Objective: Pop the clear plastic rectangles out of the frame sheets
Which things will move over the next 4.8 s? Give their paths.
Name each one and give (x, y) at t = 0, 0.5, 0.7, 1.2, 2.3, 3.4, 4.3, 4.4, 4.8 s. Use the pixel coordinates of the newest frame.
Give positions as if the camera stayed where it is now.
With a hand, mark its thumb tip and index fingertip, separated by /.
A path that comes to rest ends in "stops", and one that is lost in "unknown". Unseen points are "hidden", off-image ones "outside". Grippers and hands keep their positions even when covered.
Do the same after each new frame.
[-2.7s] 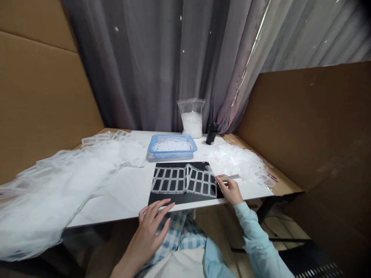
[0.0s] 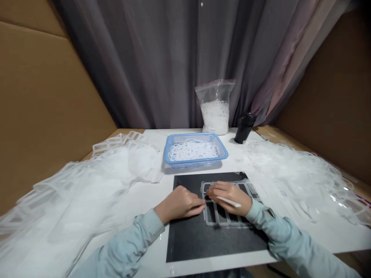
slim white pen-like tool: (226, 201) (239, 176) (247, 167) (236, 173) (245, 174) (240, 170) (231, 229) (232, 232) (240, 211)
left hand: (203, 206)/(205, 205) (203, 205)/(203, 207) (203, 204)/(203, 208) (208, 210)/(214, 203) (208, 210)/(215, 204) (209, 216)/(211, 214) (209, 215)/(210, 217) (209, 215)/(210, 217) (209, 215)/(217, 215)
right hand: (212, 199)/(207, 200) (225, 174)/(218, 172) (235, 164)/(231, 162) (223, 181)/(220, 185) (237, 169)/(232, 170) (227, 176)/(224, 180) (219, 215)/(218, 217) (219, 215)/(217, 216) (227, 194)/(222, 195)

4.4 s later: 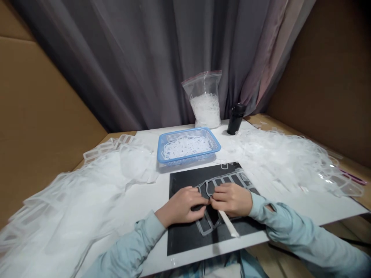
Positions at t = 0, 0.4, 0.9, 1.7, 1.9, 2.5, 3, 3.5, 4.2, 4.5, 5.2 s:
slim white pen-like tool: (227, 220) (233, 199) (234, 166) (233, 166) (230, 172) (231, 200) (232, 188) (236, 162) (236, 209) (228, 222) (231, 263)
left hand: (205, 207)/(207, 208) (205, 207)/(213, 206) (206, 208)/(213, 206) (214, 223)/(223, 206) (214, 225)/(223, 206) (213, 223)/(219, 210) (210, 223)/(216, 210) (210, 222)/(214, 211) (196, 200)/(198, 198) (195, 228)/(189, 227) (178, 258)/(195, 236)
right hand: (214, 206)/(212, 207) (220, 185)/(217, 186) (225, 164)/(225, 167) (222, 179)/(224, 180) (220, 186)/(222, 187) (220, 195)/(221, 199) (223, 178)/(219, 180) (229, 161)/(228, 164) (211, 214)/(210, 212) (204, 230)/(205, 231) (203, 244)/(198, 241)

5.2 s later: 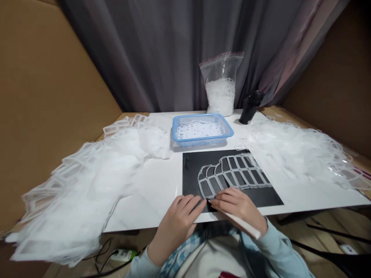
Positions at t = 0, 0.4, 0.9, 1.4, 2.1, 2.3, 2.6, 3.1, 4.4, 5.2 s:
slim white pen-like tool: (239, 222) (233, 201) (231, 159) (238, 174) (239, 194) (240, 199) (240, 211) (243, 164) (254, 200) (259, 161)
left hand: (190, 217)/(206, 202) (188, 219)/(206, 202) (188, 218)/(207, 202) (193, 215)/(211, 197) (195, 214)/(212, 194) (194, 215)/(211, 194) (196, 215)/(212, 195) (195, 215)/(211, 195) (209, 213)/(220, 191) (210, 213)/(220, 192)
right hand: (215, 206)/(210, 205) (217, 185)/(213, 184) (227, 157)/(223, 157) (220, 182)/(221, 184) (220, 195)/(218, 198) (220, 195)/(219, 200) (220, 191)/(216, 189) (239, 160)/(236, 159) (228, 193)/(226, 197) (245, 154)/(245, 157)

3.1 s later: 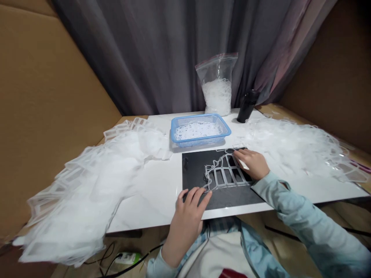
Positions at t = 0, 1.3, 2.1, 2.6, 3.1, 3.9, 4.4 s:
slim white pen-like tool: (241, 162) (252, 196) (256, 158) (253, 173) (258, 199) (251, 160) (256, 167)
left hand: (195, 214)/(211, 193) (209, 211)/(219, 189) (210, 211)/(219, 190) (221, 209)/(229, 189) stops
right hand: (237, 158)/(234, 157) (227, 190)/(225, 194) (243, 152)/(243, 155) (234, 179)/(235, 181) (234, 188)/(234, 192) (235, 166)/(233, 167) (236, 165)/(232, 166)

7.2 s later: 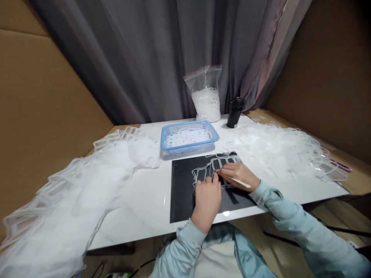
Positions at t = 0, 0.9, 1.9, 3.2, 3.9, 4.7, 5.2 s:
translucent plastic grid frame sheet: (219, 172) (221, 173) (211, 184) (212, 183) (209, 185) (210, 182) (213, 180)
slim white pen-like tool: (237, 181) (239, 159) (236, 198) (236, 179) (236, 168) (239, 196) (241, 167)
left hand: (218, 184)/(215, 174) (213, 190)/(212, 178) (212, 227)/(212, 212) (200, 217)/(210, 208) (209, 217)/(212, 204) (219, 201)/(216, 189) (218, 202)/(216, 189)
right hand: (221, 174)/(220, 177) (229, 154)/(230, 158) (216, 200)/(217, 204) (220, 172)/(222, 176) (219, 172)/(221, 174) (217, 182)/(213, 183) (226, 161)/(228, 164)

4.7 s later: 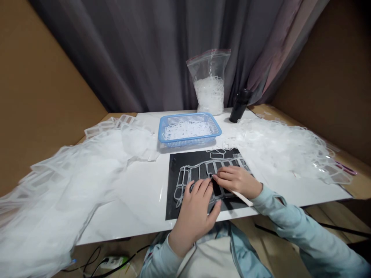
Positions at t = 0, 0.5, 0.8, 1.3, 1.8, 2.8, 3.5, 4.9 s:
slim white pen-like tool: (240, 196) (244, 165) (244, 159) (246, 155) (251, 156) (253, 225) (239, 155) (239, 175)
left hand: (219, 201)/(216, 187) (218, 201)/(216, 187) (217, 200)/(215, 186) (216, 200)/(215, 187) (217, 202)/(215, 190) (218, 219)/(218, 202) (216, 218)/(218, 202) (234, 203)/(222, 183)
right hand: (218, 181)/(213, 180) (228, 158)/(229, 161) (232, 153)/(232, 157) (236, 151)/(237, 155) (234, 155)/(234, 157) (225, 203)/(219, 202) (225, 150)/(224, 152) (223, 174)/(221, 177)

